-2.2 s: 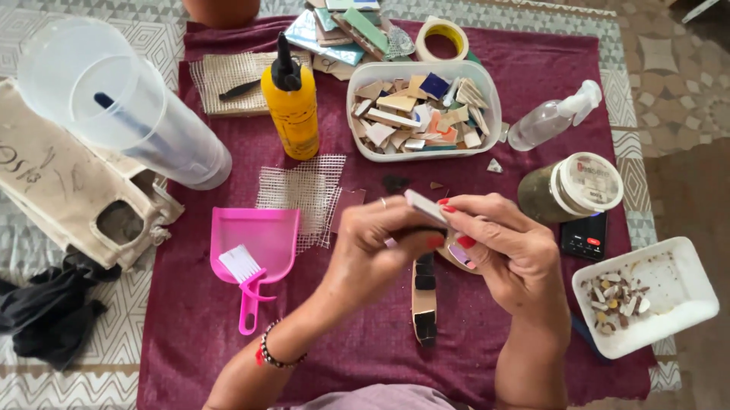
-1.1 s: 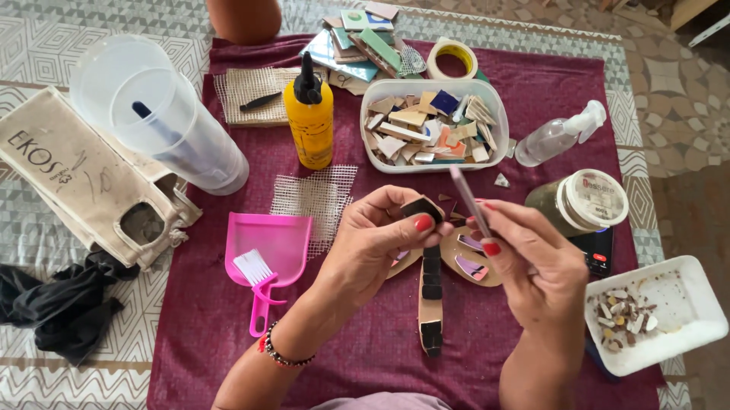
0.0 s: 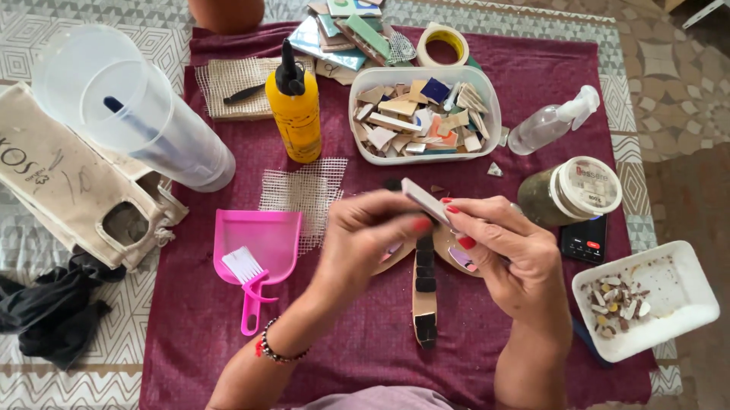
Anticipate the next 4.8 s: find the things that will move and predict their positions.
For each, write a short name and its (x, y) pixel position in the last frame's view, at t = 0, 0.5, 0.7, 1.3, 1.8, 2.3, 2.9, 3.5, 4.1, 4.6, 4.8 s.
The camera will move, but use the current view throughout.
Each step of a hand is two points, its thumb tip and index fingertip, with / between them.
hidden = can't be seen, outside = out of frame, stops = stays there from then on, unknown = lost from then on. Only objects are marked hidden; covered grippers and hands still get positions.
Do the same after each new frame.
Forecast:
pink and white nail file: (439, 211) (435, 201) (437, 201) (437, 197) (494, 194) (517, 190) (483, 205) (482, 201) (485, 204) (486, 208) (484, 213)
small black tile piece: (420, 215) (413, 207) (417, 209) (426, 217) (388, 177) (413, 204) hidden hidden hidden hidden hidden
left hand: (432, 220)/(428, 206) (428, 205)/(420, 190) (430, 210)/(421, 202) (440, 223)/(431, 216) (399, 184)/(389, 170) (418, 215)/(407, 208) (433, 232)/(429, 227) (438, 231)/(432, 234) (430, 225)/(427, 229) stops
right hand: (455, 232)/(443, 219) (445, 228)/(439, 208) (442, 218)/(437, 195) (446, 214)/(439, 194) (482, 215)/(505, 171) (512, 188)/(509, 177) (468, 218)/(462, 210) (462, 208)/(452, 209) (477, 192)/(464, 189) (462, 210)/(448, 209) (475, 220)/(465, 217)

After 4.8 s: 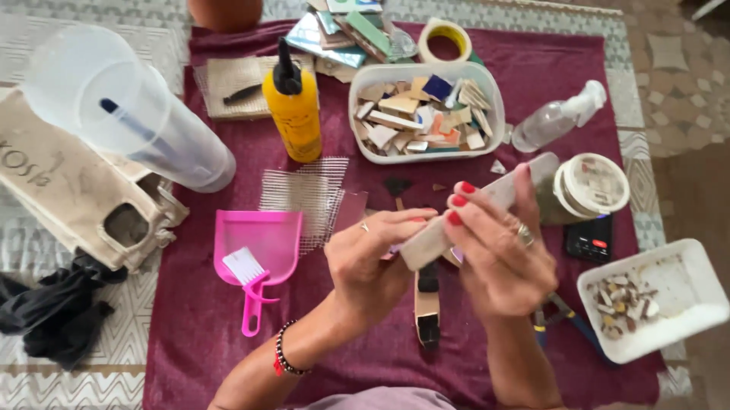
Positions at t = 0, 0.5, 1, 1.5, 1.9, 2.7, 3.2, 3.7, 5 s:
pink and white nail file: (480, 210) (490, 174) (478, 213) (531, 158) (520, 173) (519, 192) (578, 142) (447, 216) (467, 197)
small black tile piece: hidden hidden hidden (419, 214) (431, 228) (430, 217) (430, 210) hidden hidden
left hand: (431, 222)/(428, 225) (432, 228)/(428, 228) (429, 225)/(427, 230) (429, 226)/(421, 214) (448, 235)/(442, 225) (431, 234)/(448, 210) (434, 221)/(435, 208) (422, 232)/(439, 208) (436, 245)/(446, 212)
right hand: (471, 217)/(462, 214) (468, 187)/(454, 184) (454, 207)/(442, 211) (517, 171)/(537, 143) (520, 185)/(540, 146) (460, 224)/(458, 161) (520, 171)/(526, 137) (459, 185)/(450, 175) (475, 210)/(471, 172)

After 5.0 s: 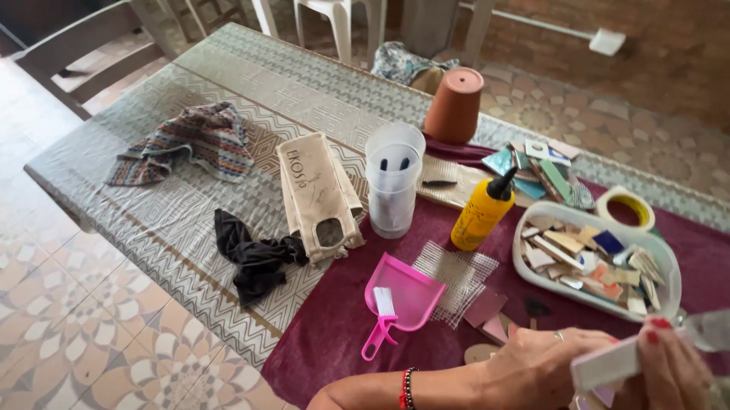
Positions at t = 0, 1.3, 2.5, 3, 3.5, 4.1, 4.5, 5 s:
pink and white nail file: (633, 355) (636, 351) (617, 371) (610, 377) (623, 359) (591, 374) (706, 342) (705, 348)
left hand: (585, 381)/(611, 354) (582, 360)/(600, 341) (592, 382)/(612, 353) (590, 386)/(605, 356) (543, 385)/(559, 363) (586, 385)/(600, 349) (605, 343)/(590, 331) (602, 344)/(603, 330)
right hand: (638, 372)/(645, 334) (641, 366)/(647, 336) (642, 366)/(625, 339) (631, 374)/(612, 354) (637, 346)/(624, 347) (635, 355)/(615, 344) (698, 336)/(700, 319) (689, 342)/(686, 325)

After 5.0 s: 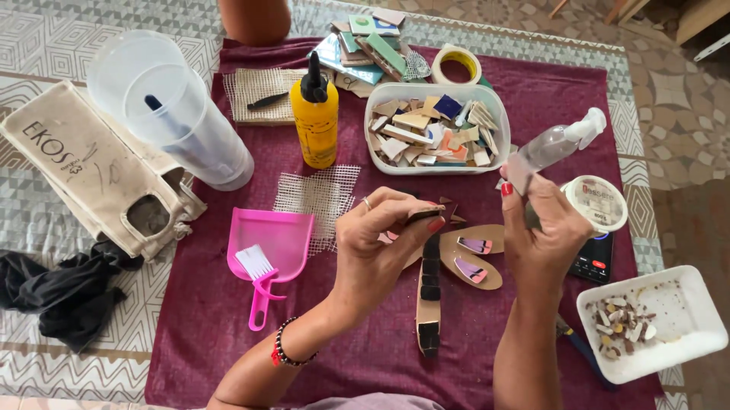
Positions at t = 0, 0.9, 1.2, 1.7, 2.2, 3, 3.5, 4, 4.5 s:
pink and white nail file: (521, 182) (471, 240) (466, 264) (465, 248) (485, 233) (537, 299) (483, 304) (466, 319) (467, 323)
small black tile piece: (424, 214) hidden hidden (435, 256) (431, 263) (415, 258) (426, 306) (431, 310) (432, 310)
left hand: (440, 223)/(436, 210) (447, 263)/(470, 254) (456, 267)/(469, 261) (460, 268)/(467, 264) (450, 264)/(460, 261) (407, 244)/(414, 248) (422, 310)/(419, 307) (426, 312)/(424, 311) (408, 320)/(409, 301)
right hand: (509, 182)/(505, 167) (479, 221)/(462, 221) (479, 233)/(463, 228) (467, 224)/(459, 222) (495, 201)/(484, 198) (497, 287)/(518, 299) (464, 311)/(474, 322) (454, 319)/(461, 331) (456, 328)/(460, 336)

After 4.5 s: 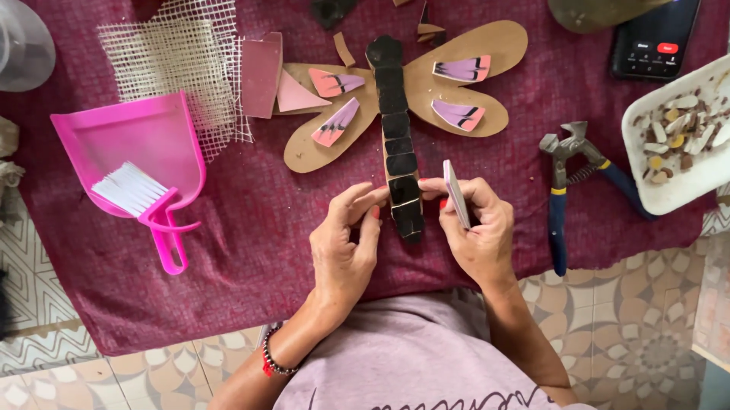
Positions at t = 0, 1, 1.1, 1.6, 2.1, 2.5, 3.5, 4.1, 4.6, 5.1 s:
pink and white nail file: (456, 195) (454, 197) (456, 200) (473, 233) (447, 215) (481, 155) hidden (364, 116) (343, 118) (502, 161)
small black tile piece: (404, 189) (404, 189) (403, 188) (402, 200) (383, 228) (333, 173) hidden (334, 129) (307, 143) (242, 95)
left hand: (374, 210)/(369, 186) (389, 195)/(375, 170) (394, 195)/(376, 170) (394, 211)/(371, 190) (370, 225)/(354, 190) (315, 213)/(312, 210) (358, 126)/(359, 91) (319, 112)/(325, 91) (290, 124)/(297, 106) (209, 99)/(222, 58)
right hand: (443, 203)/(447, 215) (443, 202)/(448, 217) (443, 205)/(448, 220) (439, 217)/(449, 242) (397, 226)/(393, 211) (378, 179)/(385, 136) unknown

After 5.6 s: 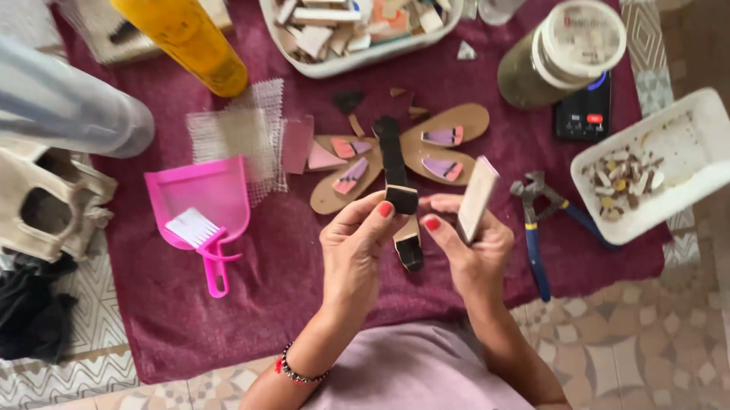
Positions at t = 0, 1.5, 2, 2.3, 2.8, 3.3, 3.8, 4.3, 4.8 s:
pink and white nail file: (477, 200) (446, 213) (450, 215) (450, 232) (459, 245) (425, 115) (348, 125) (372, 155) (420, 126)
small black tile piece: (400, 200) (402, 225) stops
small black tile piece: (409, 249) (409, 249) (409, 249) (409, 250) (402, 243) (359, 149) (355, 139) (351, 128) (365, 138)
left hand: (386, 205)/(388, 192) (383, 235)/(376, 209) (386, 237)/(379, 211) (388, 255)/(381, 228) (397, 251)/(377, 226) (363, 167)/(349, 156) (321, 155)/(306, 134) (326, 157)/(342, 126) (343, 172)/(357, 143)
right hand: (427, 217)/(438, 210) (430, 225)/(429, 229) (432, 229)/(432, 232) (441, 245)/(439, 247) (435, 255)/(434, 259) (441, 178)/(430, 111) (373, 165)/(374, 103) (387, 153)/(368, 142) (411, 144)/(446, 78)

